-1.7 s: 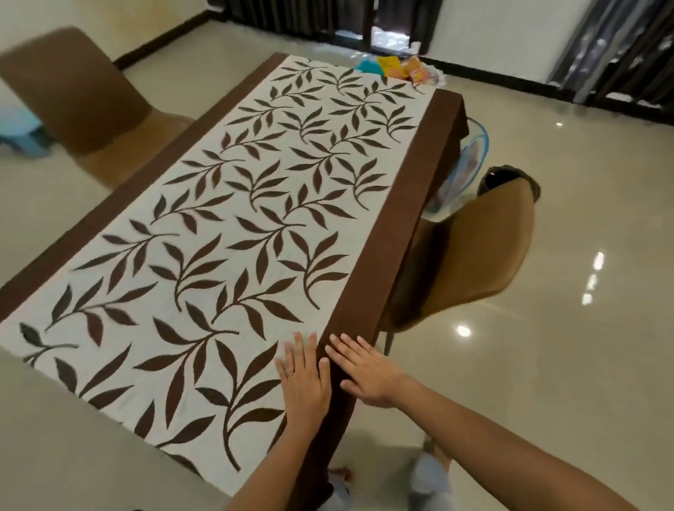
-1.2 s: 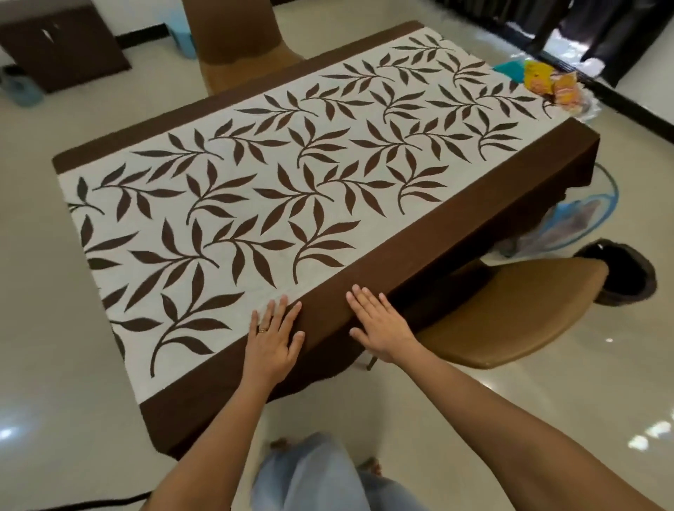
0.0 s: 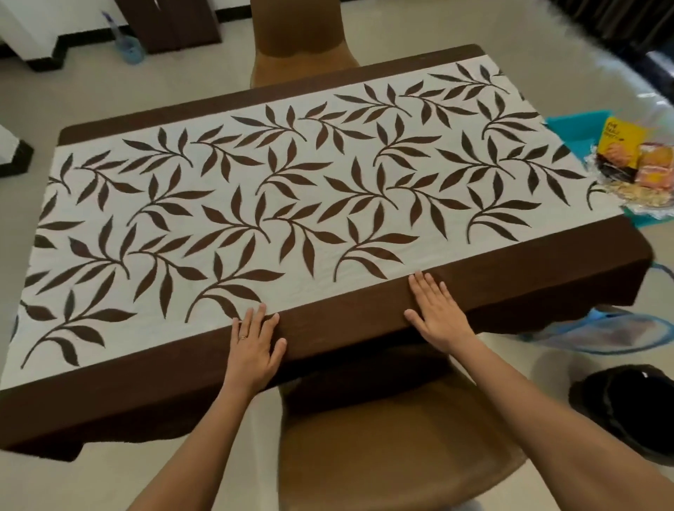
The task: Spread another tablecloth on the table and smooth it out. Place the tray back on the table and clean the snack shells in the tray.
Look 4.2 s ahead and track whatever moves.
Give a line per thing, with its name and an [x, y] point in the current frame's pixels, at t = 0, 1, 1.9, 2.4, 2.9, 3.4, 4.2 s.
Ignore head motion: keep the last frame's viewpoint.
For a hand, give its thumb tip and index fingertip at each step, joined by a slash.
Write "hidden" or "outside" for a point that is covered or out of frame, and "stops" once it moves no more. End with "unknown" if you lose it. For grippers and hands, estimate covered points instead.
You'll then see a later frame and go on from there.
left hand: [284, 338]/[275, 314] [468, 292]/[437, 290] [499, 257]/[471, 239] [579, 198]/[553, 178] [588, 211]/[561, 195] [582, 197]/[558, 181] [627, 179]/[604, 160]
right hand: [406, 307]/[413, 275] [538, 280]/[535, 254] [596, 222]/[601, 200] [595, 199]/[602, 173] [608, 211]/[610, 188] [606, 203]/[600, 180] outside

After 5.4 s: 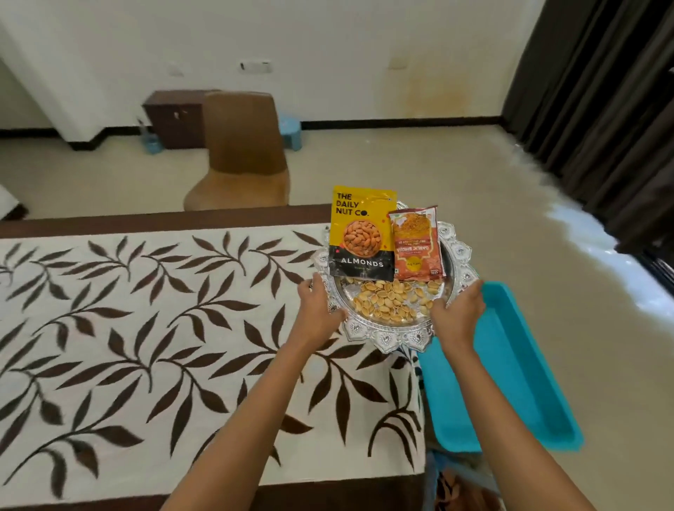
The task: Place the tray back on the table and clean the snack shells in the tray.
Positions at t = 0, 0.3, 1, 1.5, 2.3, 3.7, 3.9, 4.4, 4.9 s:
ornate silver tray: [393, 279] [263, 282] [3, 318] outside outside stops
yellow almond packet: [362, 233] [232, 231] outside outside outside [177, 251] [199, 293] [168, 285] [168, 285]
orange snack packet: [416, 243] [281, 236] [23, 271] [3, 277] [6, 277] [183, 256] [201, 293] [180, 301] [180, 301]
larger handful of nut shells: [390, 301] [275, 298] [64, 331] [55, 330] [80, 328] [80, 328] [80, 328] [80, 328] [62, 331]
left hand: [347, 309]/[329, 274] [207, 319]/[183, 285] outside outside outside outside [2, 316]/[2, 302] outside outside
right hand: [444, 302]/[483, 283] [313, 291]/[349, 263] [94, 313]/[128, 273] [63, 311]/[101, 280] [43, 270]/[43, 268] [191, 278]/[203, 266] [211, 307]/[225, 301] [54, 254]/[63, 233] [23, 319]/[27, 310]

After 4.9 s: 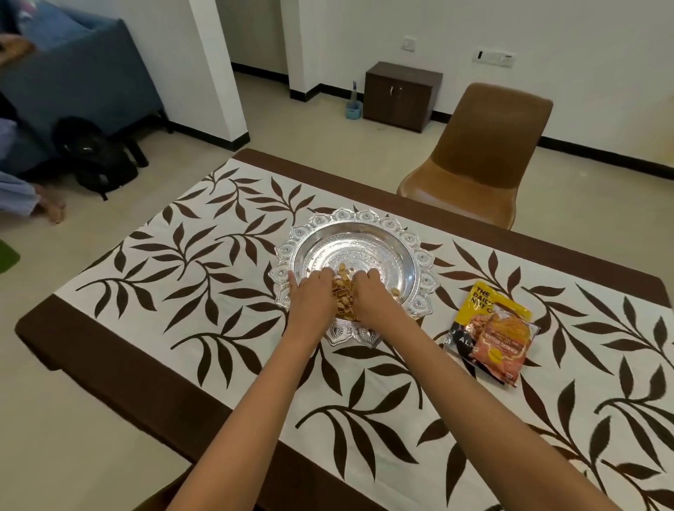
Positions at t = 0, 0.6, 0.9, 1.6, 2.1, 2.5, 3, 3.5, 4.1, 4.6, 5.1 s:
larger handful of nut shells: [343, 295] [327, 293] [327, 286] [325, 269] [314, 262] [304, 267] [307, 268] [388, 288] [666, 486] outside outside
left hand: [320, 287]/[329, 270] [304, 274]/[311, 254] [304, 262]/[312, 250] [326, 245]/[337, 241] [305, 243]/[318, 233] [293, 248]/[309, 236] [297, 249]/[315, 238] [373, 266]/[399, 255] [639, 430]/outside outside outside
right hand: [361, 288]/[358, 277] [315, 302]/[315, 269] [325, 294]/[319, 281] [327, 241]/[319, 252] [336, 272]/[351, 247] [317, 302]/[325, 280] [343, 244]/[344, 263] [412, 268]/[399, 265] outside unknown

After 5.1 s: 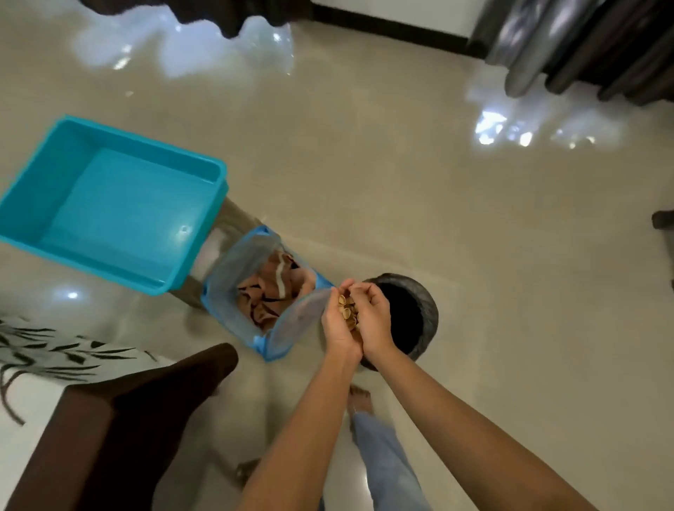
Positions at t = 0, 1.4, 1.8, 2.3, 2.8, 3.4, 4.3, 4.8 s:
larger handful of nut shells: [349, 311] hidden [274, 448] hidden hidden hidden hidden hidden
left hand: [340, 290]/[353, 286] [349, 262]/[360, 265] outside unknown

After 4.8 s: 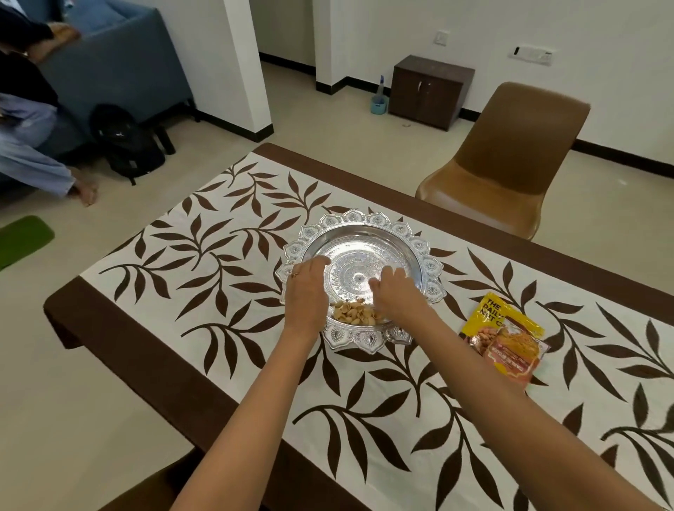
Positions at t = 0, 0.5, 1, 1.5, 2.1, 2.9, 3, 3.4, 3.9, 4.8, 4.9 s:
smaller handful of nut shells: [354, 313] hidden hidden hidden [332, 267] [296, 270] [297, 270] [299, 270] [302, 272] stops
left hand: [309, 284]/[324, 260] [298, 273]/[314, 258] [301, 260]/[312, 248] [319, 261]/[340, 250] [331, 257]/[343, 255] [288, 248]/[304, 236] [288, 248]/[306, 236] [288, 247]/[305, 236] [293, 248]/[311, 238] stops
right hand: [376, 279]/[383, 280] [313, 302]/[317, 303] [315, 294]/[319, 307] [328, 250]/[325, 269] [340, 243]/[328, 245] [320, 286]/[318, 265] [313, 300]/[302, 281] [385, 290]/[377, 270] [337, 309]/[334, 301] [352, 332]/[346, 324] [353, 332]/[349, 325]

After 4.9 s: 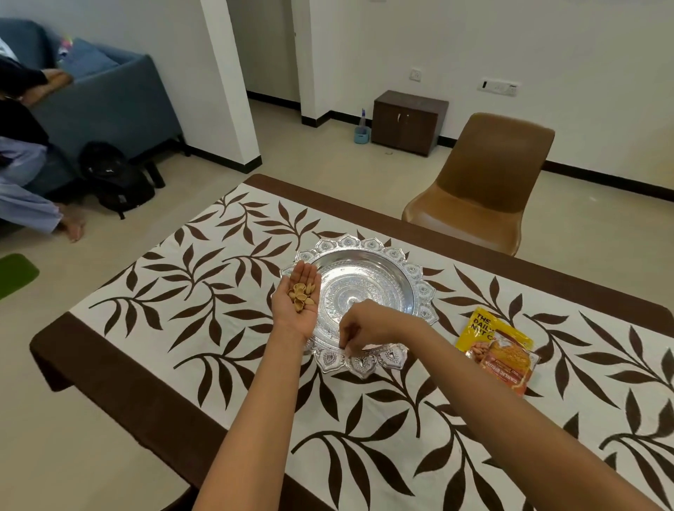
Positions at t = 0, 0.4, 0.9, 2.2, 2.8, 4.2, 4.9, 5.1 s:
smaller handful of nut shells: [301, 295] [302, 296] [418, 345] outside outside hidden hidden hidden
left hand: [289, 274]/[308, 263] [292, 275]/[311, 265] [406, 314]/[434, 311] outside outside outside [530, 340]/[539, 341] [497, 339]/[499, 346]
right hand: [349, 352]/[344, 346] [353, 340]/[348, 347] [453, 342]/[455, 336] outside outside outside [594, 359]/[563, 355] [551, 352]/[537, 351]

